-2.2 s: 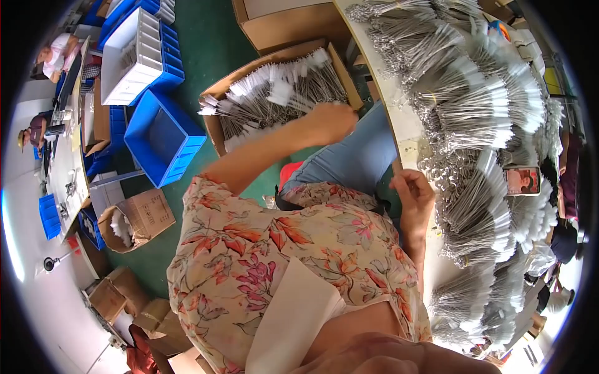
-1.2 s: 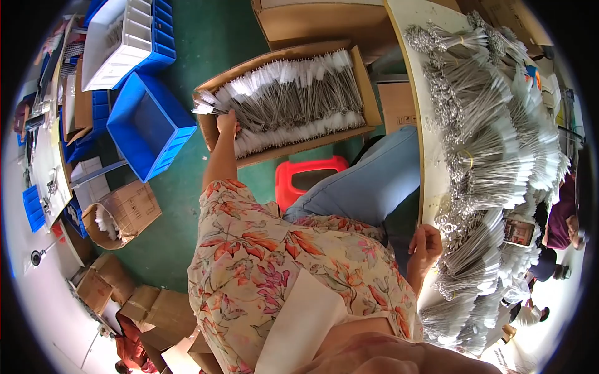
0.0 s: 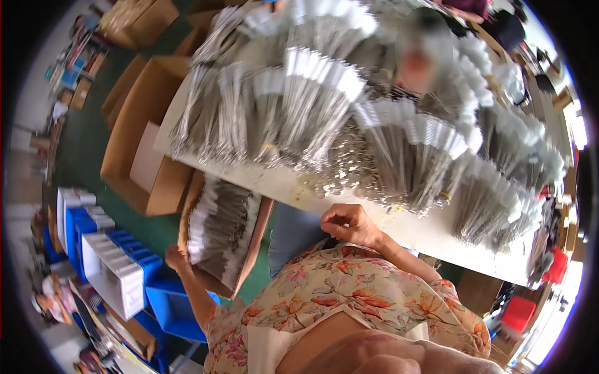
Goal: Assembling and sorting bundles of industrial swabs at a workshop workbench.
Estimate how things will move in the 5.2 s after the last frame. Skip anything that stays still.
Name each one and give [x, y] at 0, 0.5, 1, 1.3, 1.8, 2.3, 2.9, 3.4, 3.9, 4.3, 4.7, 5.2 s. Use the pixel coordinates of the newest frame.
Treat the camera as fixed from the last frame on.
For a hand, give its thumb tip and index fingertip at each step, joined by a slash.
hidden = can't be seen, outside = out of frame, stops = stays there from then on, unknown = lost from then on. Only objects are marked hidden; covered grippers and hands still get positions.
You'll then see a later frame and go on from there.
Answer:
bunch of white-bristled wire brushes: hidden hidden hidden hidden [382, 26] [363, 30] [371, 26] outside [306, 45] [401, 92] [385, 178] [422, 208]
left hand: [177, 248]/[182, 250] [263, 18]/[260, 23] [272, 29]/[269, 31] [272, 17]/[269, 18] [372, 41]/[362, 41] [354, 42]/[346, 41] [354, 41]/[346, 44] [330, 10]/[331, 15] [297, 67]/[302, 76] [411, 141]/[418, 133] [422, 171]/[425, 163] [405, 200]/[399, 117]
right hand: [328, 226]/[327, 223] [479, 111]/[474, 109] [451, 89]/[452, 99] [441, 90]/[444, 97] [484, 67]/[477, 64] [484, 120]/[484, 122] [484, 123]/[487, 126] [533, 150]/[531, 148] [529, 156]/[531, 158] [520, 126]/[510, 120] [453, 182]/[445, 162] [406, 195]/[397, 195]

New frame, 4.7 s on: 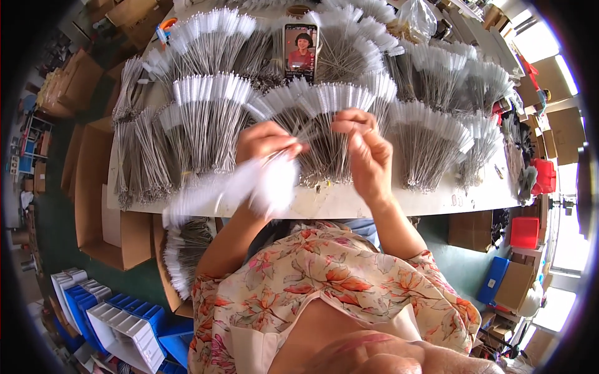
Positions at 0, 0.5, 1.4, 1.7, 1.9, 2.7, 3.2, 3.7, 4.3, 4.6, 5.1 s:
bunch of white-bristled wire brushes: [267, 168] [339, 176] [393, 190] [386, 200] [366, 197] [330, 194] [360, 183] [309, 197] [311, 198] [313, 197] [299, 197]
metal split ring: hidden hidden [282, 178] [283, 178] [274, 168] [287, 172] [289, 188] [279, 180] [281, 173] [283, 173] [274, 179]
left hand: [302, 146]/[298, 137] [298, 180]/[256, 107] [282, 179]/[284, 174] [281, 173]/[279, 173] [273, 155]/[273, 152] [282, 170]/[284, 158] [288, 182]/[295, 175] [278, 186]/[281, 164] [274, 179]/[276, 158] [277, 177]/[281, 158] [264, 186]/[275, 168]
right hand: [348, 141]/[335, 125] [314, 172]/[307, 175] [355, 203]/[352, 200] [345, 207]/[343, 207] [324, 193]/[323, 190] [296, 187]/[290, 185] [308, 207]/[299, 198] [300, 188]/[296, 184] [294, 173]/[289, 176] [294, 173]/[289, 176] [285, 197]/[285, 194]

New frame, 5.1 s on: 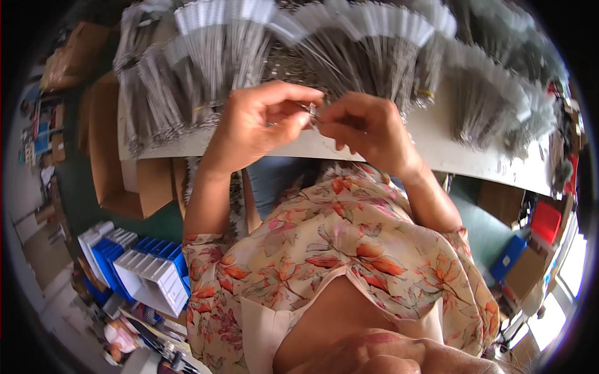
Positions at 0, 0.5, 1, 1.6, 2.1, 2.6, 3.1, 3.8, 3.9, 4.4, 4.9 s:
bunch of white-bristled wire brushes: [342, 136] [380, 138] stops
metal split ring: [312, 111] [315, 127] [317, 140] [317, 140] [317, 140] [317, 140] [317, 140] [317, 140] [317, 140] hidden hidden
bunch of thin wire brushes: hidden hidden hidden [121, 64] [147, 33] outside [194, 10] [222, 54] [238, 47] [354, 73] [403, 89]
left hand: [299, 119]/[314, 98] [156, 89]/[152, 104] [151, 89]/[151, 97] [136, 73]/[139, 71] [241, 47]/[235, 49] [199, 27]/[189, 16] [204, 38]/[207, 20] [221, 73]/[238, 70] [243, 65]/[262, 64] [371, 54]/[361, 43] [352, 113]/[269, 52]
right hand: [324, 135]/[324, 131] [337, 150]/[328, 140] [385, 53]/[400, 55] [403, 38]/[404, 38] [500, 83]/[495, 82] [487, 89]/[486, 89] [567, 109]/[560, 100] [563, 122]/[562, 122] unknown

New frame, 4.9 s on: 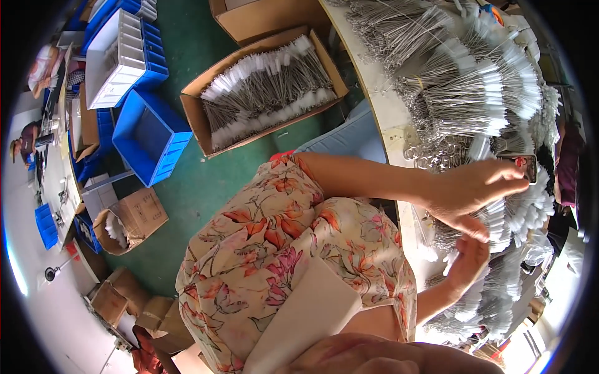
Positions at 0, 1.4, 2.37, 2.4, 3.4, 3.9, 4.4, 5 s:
bunch of white-bristled wire brushes: [421, 241] [444, 242] [475, 246] [474, 246] [458, 199] [422, 135] [217, 97] [220, 118]
metal split ring: hidden [448, 205] [487, 227] [486, 227] [470, 199] [450, 124] hidden hidden
bunch of thin wire brushes: [473, 245] [438, 236] [470, 244] [468, 246] [457, 198] [421, 135] [217, 97] [220, 118]
left hand: [487, 241]/[521, 199] [444, 197]/[454, 202] [487, 218]/[498, 223] [486, 218]/[496, 222] [478, 183]/[478, 192] [442, 111]/[448, 125] [217, 89]/[216, 84] [236, 112]/[238, 108]
right hand: [474, 232]/[468, 230] [432, 218]/[435, 214] [481, 236]/[482, 228] [482, 236]/[482, 229] [456, 202]/[465, 200] [443, 142]/[450, 141] [399, 146]/[388, 144] [388, 145]/[379, 146]

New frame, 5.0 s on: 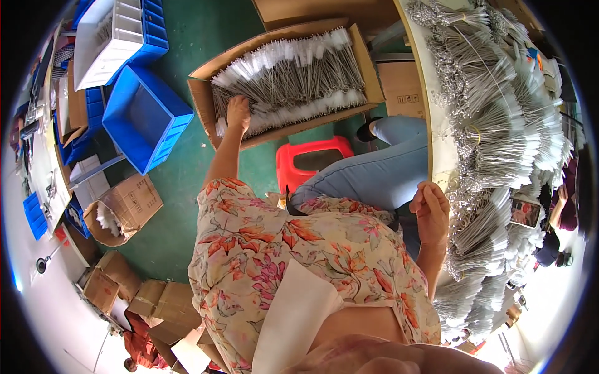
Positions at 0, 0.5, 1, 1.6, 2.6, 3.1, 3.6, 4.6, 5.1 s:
bunch of white-bristled wire brushes: hidden hidden hidden hidden hidden hidden hidden [524, 158] [578, 163]
left hand: [246, 106]/[248, 100] [238, 112]/[240, 111] [248, 108]/[249, 100] [258, 111]/[258, 106] [255, 99]/[249, 96] [220, 102]/[213, 102] [537, 68]/[530, 57] [516, 156]/[513, 148] [575, 169]/[572, 159]

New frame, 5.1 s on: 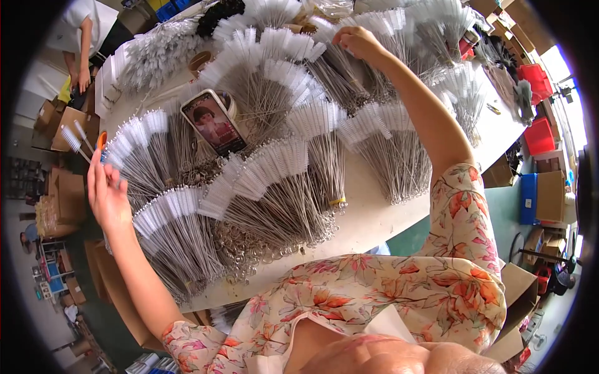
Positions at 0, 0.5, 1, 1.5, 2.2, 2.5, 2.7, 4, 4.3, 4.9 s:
bunch of white-bristled wire brushes: [87, 157] [120, 244] [126, 286] [157, 268] [262, 303] [277, 265] [304, 278] [364, 241] [303, 264] [311, 268]
metal split ring: hidden hidden hidden hidden hidden hidden hidden [266, 255] [260, 256] [255, 290]
left hand: [93, 162]/[98, 149] [133, 262]/[140, 247] [141, 297]/[145, 281] [172, 285]/[179, 274] [259, 271]/[252, 272] [239, 307]/[176, 285] [293, 326]/[247, 266] [262, 244]/[260, 245] [254, 255]/[256, 251] [256, 297]/[248, 288]
right hand: [338, 39]/[335, 43] [330, 61]/[335, 56] [395, 33]/[403, 33] [411, 5]/[415, 5] [261, 239]/[244, 245] [272, 252]/[270, 260] [276, 294]/[270, 292] [322, 258]/[322, 252] [273, 266]/[270, 262] [278, 296]/[269, 299]

